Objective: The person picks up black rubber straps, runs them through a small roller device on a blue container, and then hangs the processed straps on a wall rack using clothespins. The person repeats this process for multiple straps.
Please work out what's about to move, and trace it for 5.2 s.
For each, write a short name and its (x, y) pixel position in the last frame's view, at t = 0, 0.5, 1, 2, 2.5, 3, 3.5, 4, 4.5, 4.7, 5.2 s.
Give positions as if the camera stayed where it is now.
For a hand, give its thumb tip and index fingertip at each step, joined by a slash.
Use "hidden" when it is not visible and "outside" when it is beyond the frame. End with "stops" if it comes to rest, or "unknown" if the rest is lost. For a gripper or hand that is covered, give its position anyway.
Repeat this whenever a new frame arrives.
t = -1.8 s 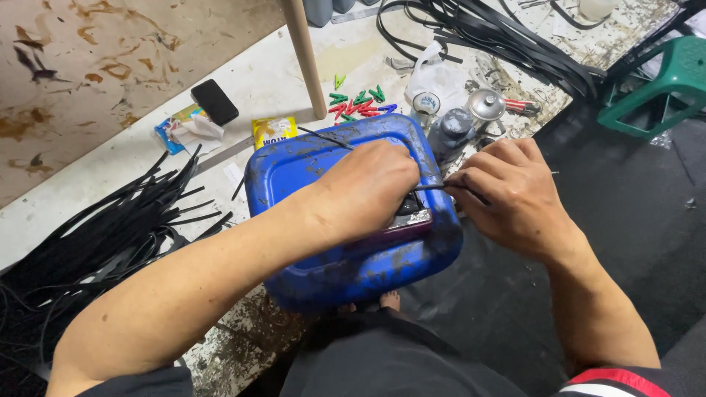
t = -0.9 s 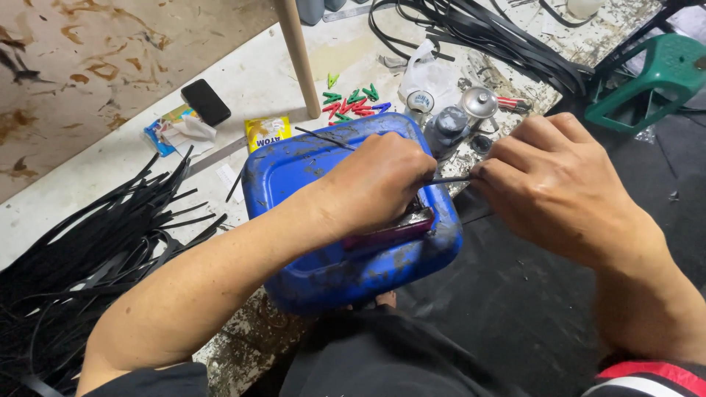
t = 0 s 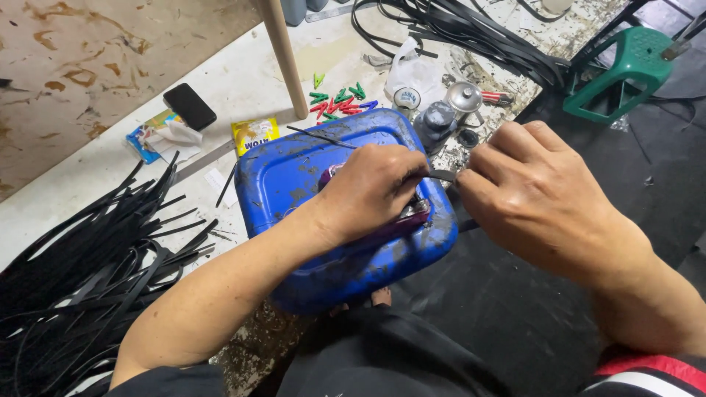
black rubber strap: (443, 175) (485, 195) (507, 269) outside outside outside outside outside outside outside outside
left hand: (413, 181)/(418, 181) (446, 194)/(442, 197) (523, 286)/(514, 301) outside outside outside outside outside outside outside outside
right hand: (480, 168)/(491, 195) (506, 207)/(520, 220) (532, 288)/(525, 284) outside outside outside outside outside outside outside outside

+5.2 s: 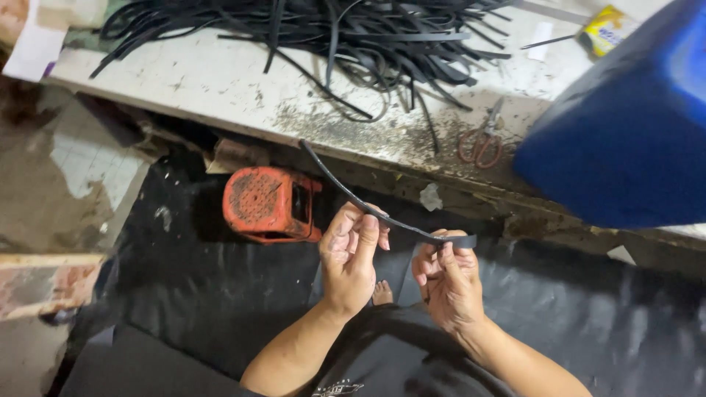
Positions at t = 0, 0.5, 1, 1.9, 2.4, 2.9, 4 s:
black rubber strap: (410, 229) (547, 241) outside outside outside outside outside
left hand: (372, 218)/(384, 224) (548, 220)/(554, 231) outside outside outside outside outside
right hand: (448, 244)/(438, 246) (570, 270)/(541, 271) outside/(696, 314) outside outside outside outside

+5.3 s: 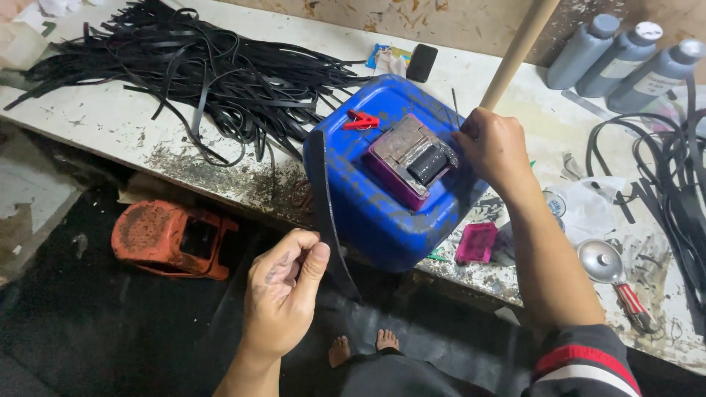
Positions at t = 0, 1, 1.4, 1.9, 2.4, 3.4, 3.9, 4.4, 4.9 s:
black rubber strap: (328, 226) (293, 245) (246, 269) (128, 326) (95, 338) (24, 291) outside outside outside
thin applicator stick: (456, 110) (440, 136) (440, 136) hidden hidden hidden hidden hidden hidden
left hand: (323, 247)/(323, 260) (273, 241)/(284, 256) (180, 271)/(202, 281) (16, 359)/(61, 361) (72, 356)/(80, 365) (7, 314)/(14, 335) outside outside outside
right hand: (456, 138)/(470, 137) (359, 334)/(347, 334) (323, 295)/(297, 300) (238, 302)/(227, 328) (143, 315)/(151, 337) (46, 270)/(65, 280) (1, 229)/(18, 240) outside outside

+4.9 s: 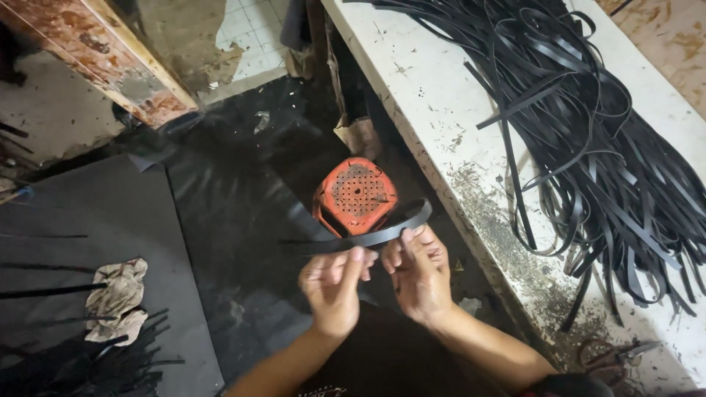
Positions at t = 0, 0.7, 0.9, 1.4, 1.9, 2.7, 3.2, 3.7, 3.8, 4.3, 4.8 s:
black rubber strap: (381, 235) (354, 204) (349, 202) (338, 200) (357, 211) outside outside outside outside outside outside
left hand: (357, 250)/(354, 270) (321, 222)/(321, 232) (316, 216)/(322, 236) (309, 221)/(298, 237) (316, 234)/(296, 244) outside outside outside outside outside outside
right hand: (408, 232)/(406, 248) (385, 201)/(383, 208) (384, 196)/(381, 204) (379, 192)/(377, 198) (392, 208)/(388, 208) outside outside outside outside outside outside

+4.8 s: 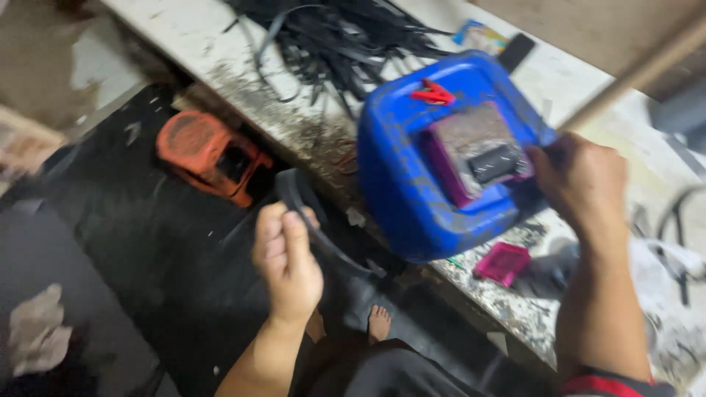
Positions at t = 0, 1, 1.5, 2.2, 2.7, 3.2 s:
black rubber strap: (311, 226) (287, 236) (272, 244) (261, 249) (256, 249) (264, 245)
thin applicator stick: (545, 124) (316, 217) (298, 226) (304, 269) (293, 269) (306, 286)
left hand: (287, 218)/(305, 217) (265, 224)/(279, 242) (249, 232)/(265, 247) (231, 224)/(247, 245) (226, 221)/(242, 243) (237, 218)/(250, 241)
right hand: (530, 149)/(549, 162) (371, 198)/(365, 198) (361, 197)/(349, 202) (358, 230)/(354, 234) (348, 234)/(349, 239) (363, 251)/(360, 251)

